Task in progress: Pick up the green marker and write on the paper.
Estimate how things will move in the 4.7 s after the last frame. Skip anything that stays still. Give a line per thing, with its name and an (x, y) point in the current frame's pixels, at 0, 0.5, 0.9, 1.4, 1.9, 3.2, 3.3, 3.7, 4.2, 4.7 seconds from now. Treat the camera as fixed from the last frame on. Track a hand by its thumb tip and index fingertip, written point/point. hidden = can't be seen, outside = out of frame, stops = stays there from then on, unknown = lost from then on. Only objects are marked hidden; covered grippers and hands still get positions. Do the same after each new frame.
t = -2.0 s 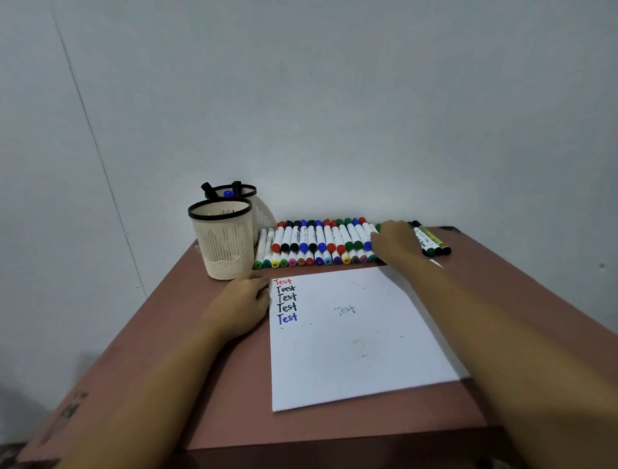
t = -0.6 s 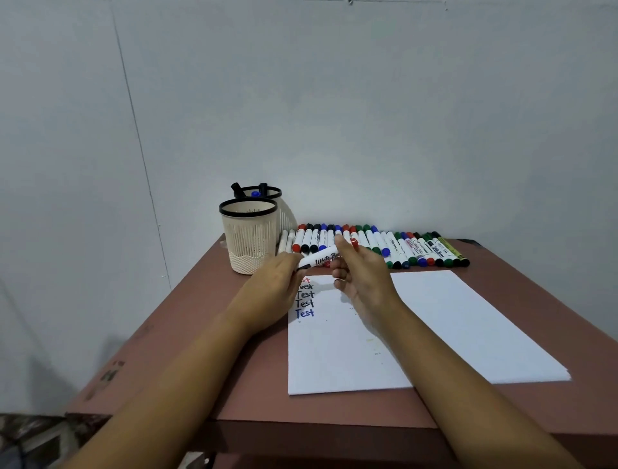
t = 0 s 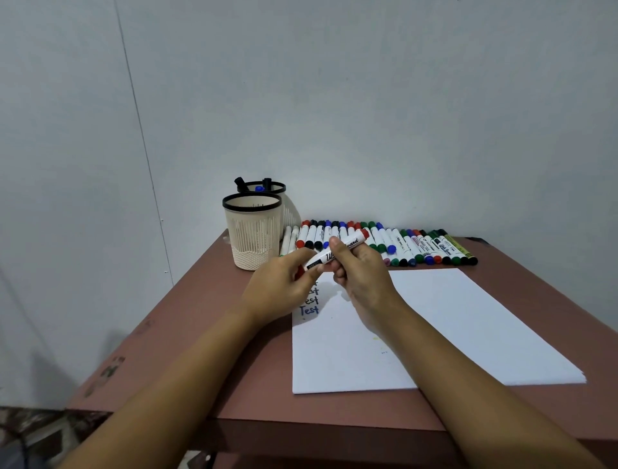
red whiteboard marker: (334, 250) (351, 241) (339, 265) (334, 275) (333, 274) (339, 272) (339, 273) (341, 272) (349, 269) (371, 249)
red marker cap: (300, 271) (292, 258) (273, 261) (279, 266) (280, 266) (282, 267) (281, 267) (281, 267) (282, 266) (304, 266)
left hand: (323, 262)/(319, 252) (314, 251)/(307, 248) (275, 261)/(281, 245) (288, 269)/(279, 259) (289, 269)/(282, 260) (289, 269)/(283, 260) (289, 270)/(283, 260) (289, 269)/(284, 260) (289, 268)/(286, 260) (307, 269)/(308, 253)
right hand: (330, 237)/(329, 256) (352, 229)/(345, 239) (317, 280)/(320, 275) (309, 287)/(317, 284) (308, 287)/(317, 286) (313, 285)/(327, 287) (311, 286)/(327, 289) (317, 280)/(328, 286) (327, 274)/(337, 280) (342, 247)/(344, 248)

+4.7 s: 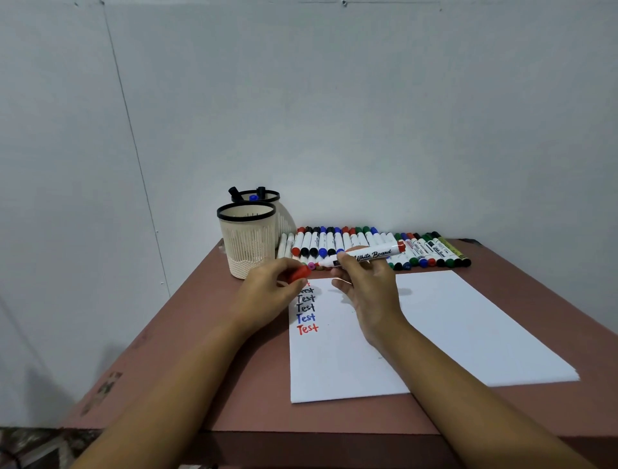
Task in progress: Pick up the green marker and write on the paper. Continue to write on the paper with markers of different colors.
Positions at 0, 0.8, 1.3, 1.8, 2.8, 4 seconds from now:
red whiteboard marker: (365, 254) (349, 259) (345, 258) (295, 223) (271, 193) (267, 196)
red marker cap: (299, 274) (309, 273) (309, 272) (267, 217) (271, 192) (267, 195)
left hand: (303, 277)/(303, 261) (318, 274)/(319, 265) (315, 269)/(323, 279) (282, 215)/(279, 215) (267, 175)/(268, 172) (287, 291)/(289, 277)
right hand: (337, 254)/(339, 255) (325, 255)/(324, 270) (321, 259)/(319, 266) (337, 261)/(337, 254) (319, 290)/(320, 275) (389, 247)/(399, 256)

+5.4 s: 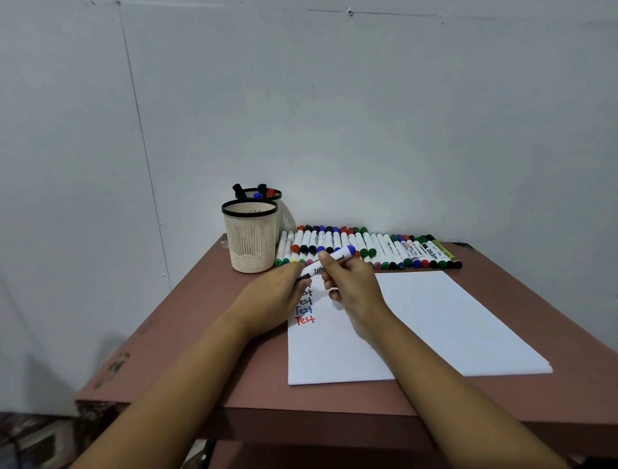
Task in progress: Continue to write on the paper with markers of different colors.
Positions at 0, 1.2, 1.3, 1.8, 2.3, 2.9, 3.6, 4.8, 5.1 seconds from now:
blue whiteboard marker: (326, 262) (342, 269) (337, 275) (325, 283) (326, 282) (328, 282) (329, 281) (355, 264) (365, 258)
blue marker cap: hidden (261, 267) (262, 269) (264, 270) (265, 271) (265, 271) (265, 272) (271, 263) (296, 273)
left hand: (310, 275)/(306, 270) (264, 269)/(265, 251) (268, 270)/(261, 252) (269, 272)/(265, 263) (269, 274)/(268, 264) (269, 274)/(268, 265) (270, 274)/(269, 265) (274, 261)/(275, 250) (301, 275)/(301, 258)
right hand: (319, 249)/(320, 267) (315, 285)/(321, 279) (311, 291)/(315, 289) (302, 304)/(307, 301) (302, 303)/(309, 303) (303, 298)/(313, 302) (305, 294)/(319, 300) (326, 269)/(330, 276) (338, 255)/(335, 259)

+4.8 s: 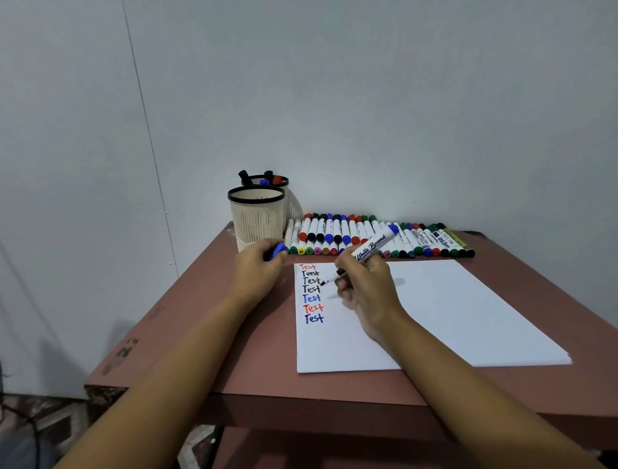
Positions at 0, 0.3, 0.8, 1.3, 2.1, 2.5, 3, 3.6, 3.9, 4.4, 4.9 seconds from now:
blue whiteboard marker: (365, 251) (375, 245) (359, 246) (353, 247) (267, 159) (268, 167) (269, 173) (271, 180) stops
green whiteboard marker: (376, 225) (376, 225) (376, 225) (376, 225) (376, 225) (376, 225) (376, 225) (376, 225) (376, 225) (383, 220) (337, 245)
blue marker cap: (278, 250) (304, 261) (315, 263) (315, 263) (250, 143) (266, 154) hidden hidden hidden hidden hidden
left hand: (282, 249)/(282, 237) (310, 262)/(309, 246) (321, 266)/(324, 253) (323, 260)/(326, 269) (258, 139)/(255, 140) (269, 156)/(262, 148) (284, 148)/(288, 147) (294, 270)/(297, 262) (294, 269)/(299, 258) (294, 269)/(298, 262) (304, 262)/(303, 237)
right hand: (335, 256)/(339, 263) (347, 242)/(345, 246) (336, 244)/(331, 251) (330, 245)/(330, 261) (332, 277)/(335, 268) (330, 276)/(332, 268) (328, 277)/(332, 270) (362, 245)/(362, 252) (385, 233)/(389, 234) (397, 221)/(398, 216) (370, 232)/(361, 239)

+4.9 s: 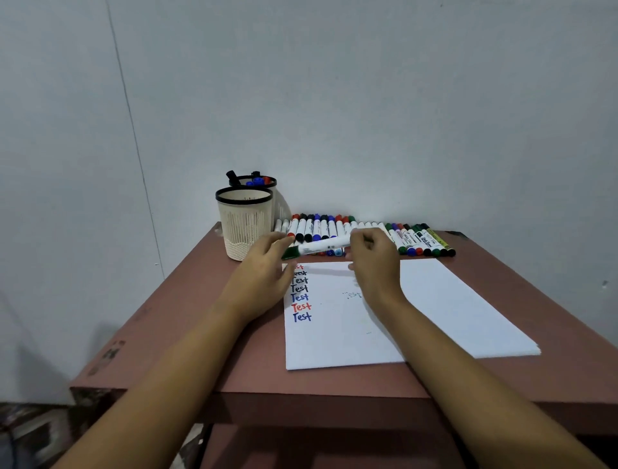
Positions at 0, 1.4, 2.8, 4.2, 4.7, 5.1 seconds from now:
green whiteboard marker: (323, 246) (327, 250) (326, 283) (332, 281) stops
green marker cap: (291, 252) (293, 268) (275, 263) stops
left hand: (292, 262)/(291, 237) (313, 261)/(310, 252) (277, 265)/(277, 252) stops
right hand: (356, 232)/(347, 239) (326, 234)/(319, 247) (301, 292)/(305, 296) (306, 287)/(315, 297) (303, 289)/(314, 299) (308, 284)/(318, 296)

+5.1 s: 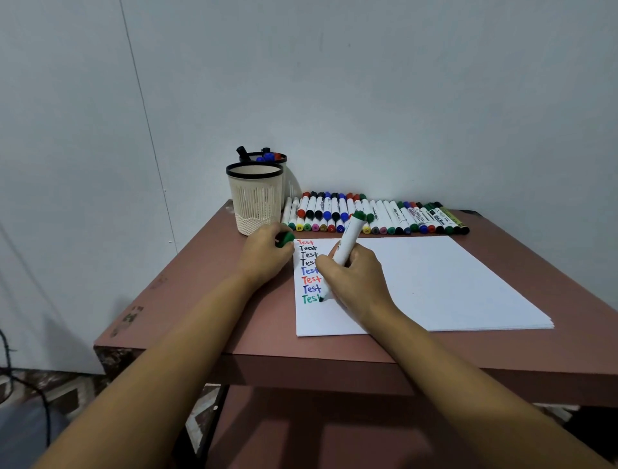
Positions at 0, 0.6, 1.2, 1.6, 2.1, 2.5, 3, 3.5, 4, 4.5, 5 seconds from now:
green whiteboard marker: (343, 252) (360, 242) (353, 207) (340, 214) (343, 212) (343, 213) (271, 117) (256, 139) (259, 144) (262, 150) (262, 150)
green marker cap: (286, 239) (288, 237) (300, 233) (305, 233) (307, 230) (311, 229) (250, 107) (253, 127) (258, 137) (262, 149) (262, 149)
left hand: (289, 239)/(291, 228) (291, 235)/(294, 220) (302, 239)/(301, 224) (311, 234)/(313, 223) (315, 225)/(319, 232) (315, 225)/(320, 241) (260, 109)/(258, 110) (249, 136)/(248, 120) (272, 135)/(275, 133) (292, 241)/(292, 243) (294, 240)/(294, 235)
right hand: (318, 256)/(328, 267) (333, 247)/(338, 257) (336, 208)/(333, 210) (325, 213)/(320, 222) (325, 212)/(321, 221) (325, 213)/(321, 224) (320, 251)/(322, 241) (318, 249)/(319, 236) (320, 249)/(320, 238) (332, 229)/(331, 238) (373, 210)/(375, 217)

